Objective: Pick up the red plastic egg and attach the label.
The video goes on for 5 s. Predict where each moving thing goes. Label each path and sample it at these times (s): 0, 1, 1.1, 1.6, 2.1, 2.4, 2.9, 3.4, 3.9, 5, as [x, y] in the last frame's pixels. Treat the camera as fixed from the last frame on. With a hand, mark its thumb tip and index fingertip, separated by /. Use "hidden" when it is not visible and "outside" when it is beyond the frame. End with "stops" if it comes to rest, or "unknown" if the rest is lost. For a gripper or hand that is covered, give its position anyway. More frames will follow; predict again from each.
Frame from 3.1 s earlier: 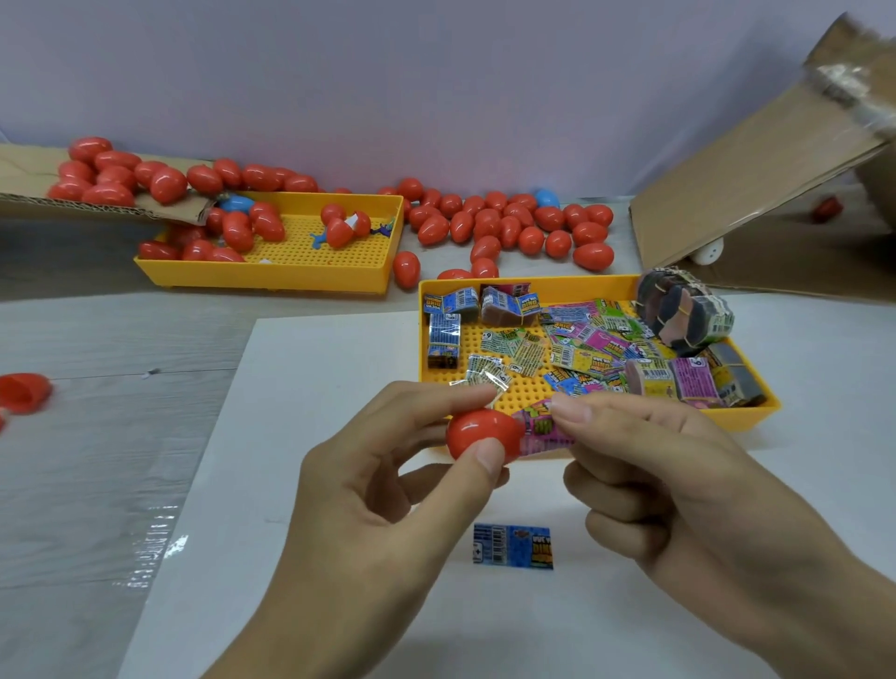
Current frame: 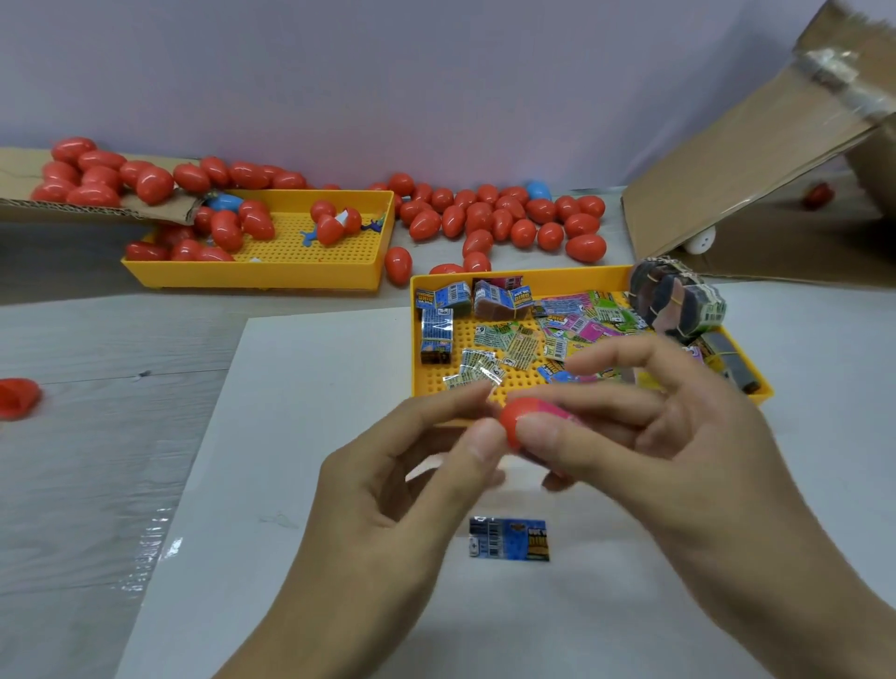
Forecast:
red plastic egg: [532, 424] [502, 375] [617, 293] outside hidden hidden hidden hidden hidden hidden
pink sleeve label: [554, 416] [521, 380] [636, 297] outside hidden hidden hidden hidden hidden hidden
blue sleeve label: [508, 539] [508, 539] [508, 539] [492, 468] [479, 407] [448, 394] [461, 428] [461, 449] [463, 425] [458, 455]
left hand: [499, 450]/[517, 395] [517, 484]/[516, 427] unknown
right hand: [515, 450]/[559, 358] [563, 399]/[565, 311] unknown

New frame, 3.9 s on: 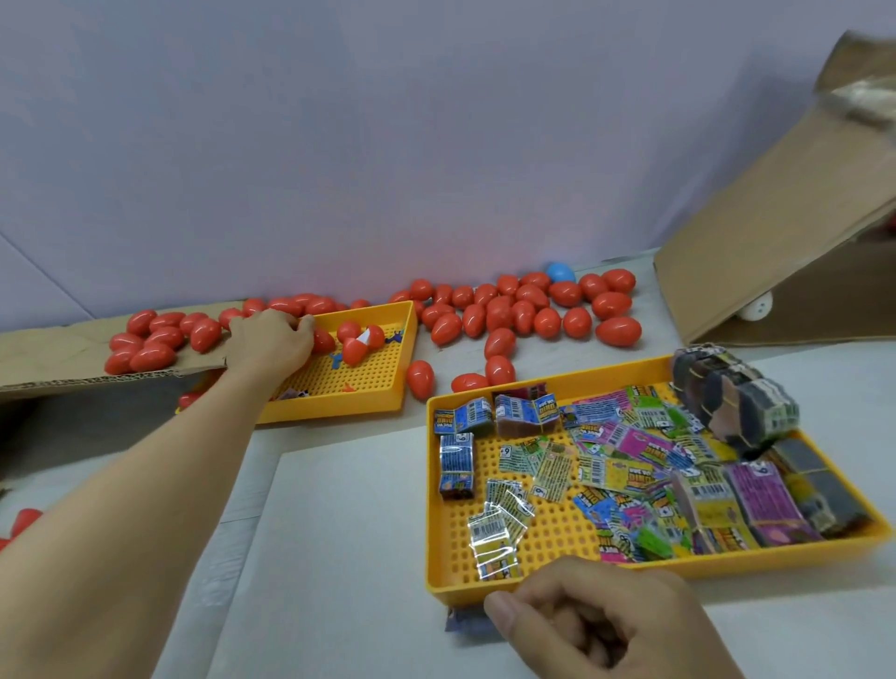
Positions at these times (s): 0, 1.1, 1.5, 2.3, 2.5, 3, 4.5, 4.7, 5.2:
blue sleeve label: [472, 619] [474, 652] [474, 652] [474, 652] [474, 652] [474, 652] [474, 652] [474, 652] outside
red plastic egg: hidden [349, 300] [464, 562] [497, 609] [477, 619] [500, 621] [471, 623] [438, 619] [390, 608]
left hand: [307, 309]/[299, 335] [367, 309]/[337, 285] [543, 646]/[466, 500] outside/[492, 572] outside/[476, 533] outside/[454, 532] outside/[469, 580] outside/[436, 572] [404, 626]/[414, 577]
right hand: [492, 655]/[508, 649] [490, 606]/[525, 644] [538, 561]/[530, 634] [523, 613]/[513, 658] [514, 635]/outside [533, 615]/[505, 634] outside/[495, 599] outside/[498, 651] outside

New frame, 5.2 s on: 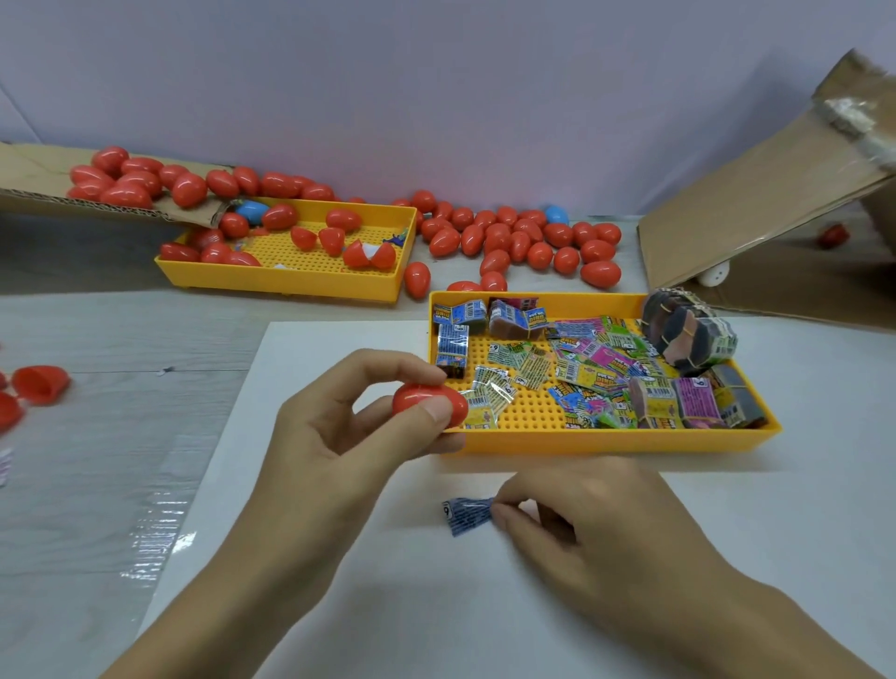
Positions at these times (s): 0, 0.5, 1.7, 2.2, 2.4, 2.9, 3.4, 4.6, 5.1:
blue sleeve label: [470, 514] [511, 434] [521, 450] [520, 446] [515, 440] [531, 470] [535, 443] [542, 462] [543, 472]
red plastic egg: [428, 406] [440, 453] [444, 477] [438, 467] [428, 460] [460, 488] [449, 435] [488, 447] [493, 458]
left hand: [444, 414]/[447, 390] [516, 462]/[512, 459] [536, 502]/[511, 497] [510, 471]/[519, 491] [510, 463]/[508, 460] [507, 459]/[513, 497] [470, 472]/[505, 397] [518, 495]/[518, 403] [532, 509]/[529, 407]
right hand: [494, 525]/[502, 533] [535, 466]/[537, 480] [525, 460]/[521, 466] [531, 467]/[514, 452] [536, 454]/[520, 457] [532, 464]/[512, 445] [553, 434]/[525, 411] [545, 444]/[527, 419] [551, 443]/[526, 421]

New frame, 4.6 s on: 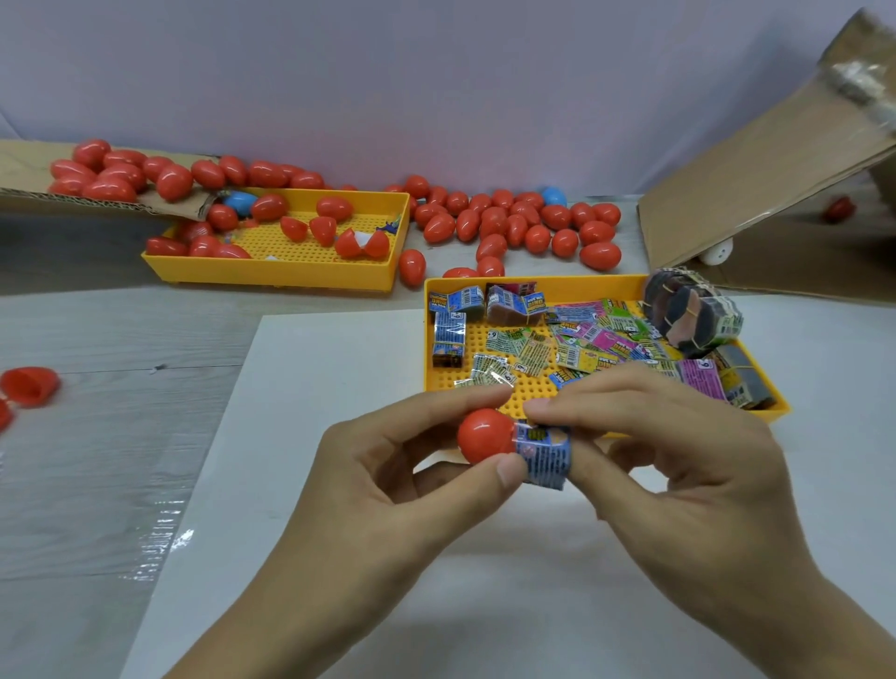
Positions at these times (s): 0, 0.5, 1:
red plastic egg: [487, 437] [493, 448] [469, 420]
left hand: [519, 486]/[517, 390] [533, 500]/[529, 394] [502, 458]/[505, 372]
right hand: [546, 432]/[526, 406] [552, 431]/[525, 409] [563, 419]/[538, 399]

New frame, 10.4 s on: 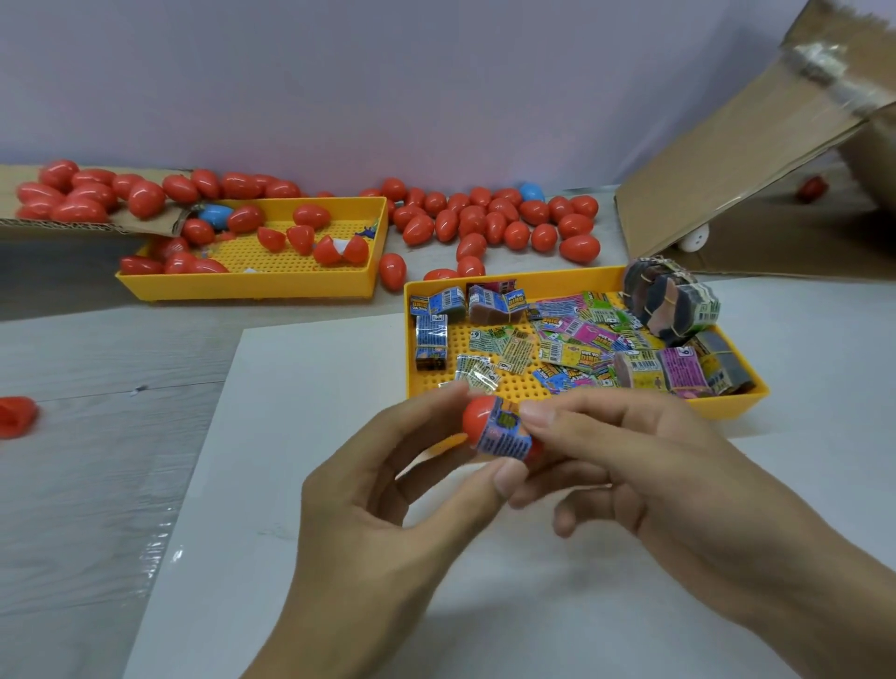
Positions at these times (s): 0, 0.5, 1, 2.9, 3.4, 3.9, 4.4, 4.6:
blue sleeve label: [507, 431] [486, 417] [496, 413] hidden hidden hidden hidden hidden
red plastic egg: [498, 427] [480, 416] [498, 413] hidden hidden hidden hidden hidden
red plastic egg: [311, 216] [311, 216] [311, 216] [311, 216] [308, 207] [342, 149] [472, 419] [490, 444]
left hand: [506, 472]/[479, 385] [460, 445]/[462, 393] [467, 439]/[482, 391] [459, 410]/[448, 421] [318, 192]/[300, 200] [356, 136]/[346, 127] [500, 471]/[495, 402] [525, 507]/[516, 421]
right hand: [499, 430]/[504, 442] [525, 426]/[506, 362] [506, 448]/[504, 378] [503, 431]/[474, 424] unknown

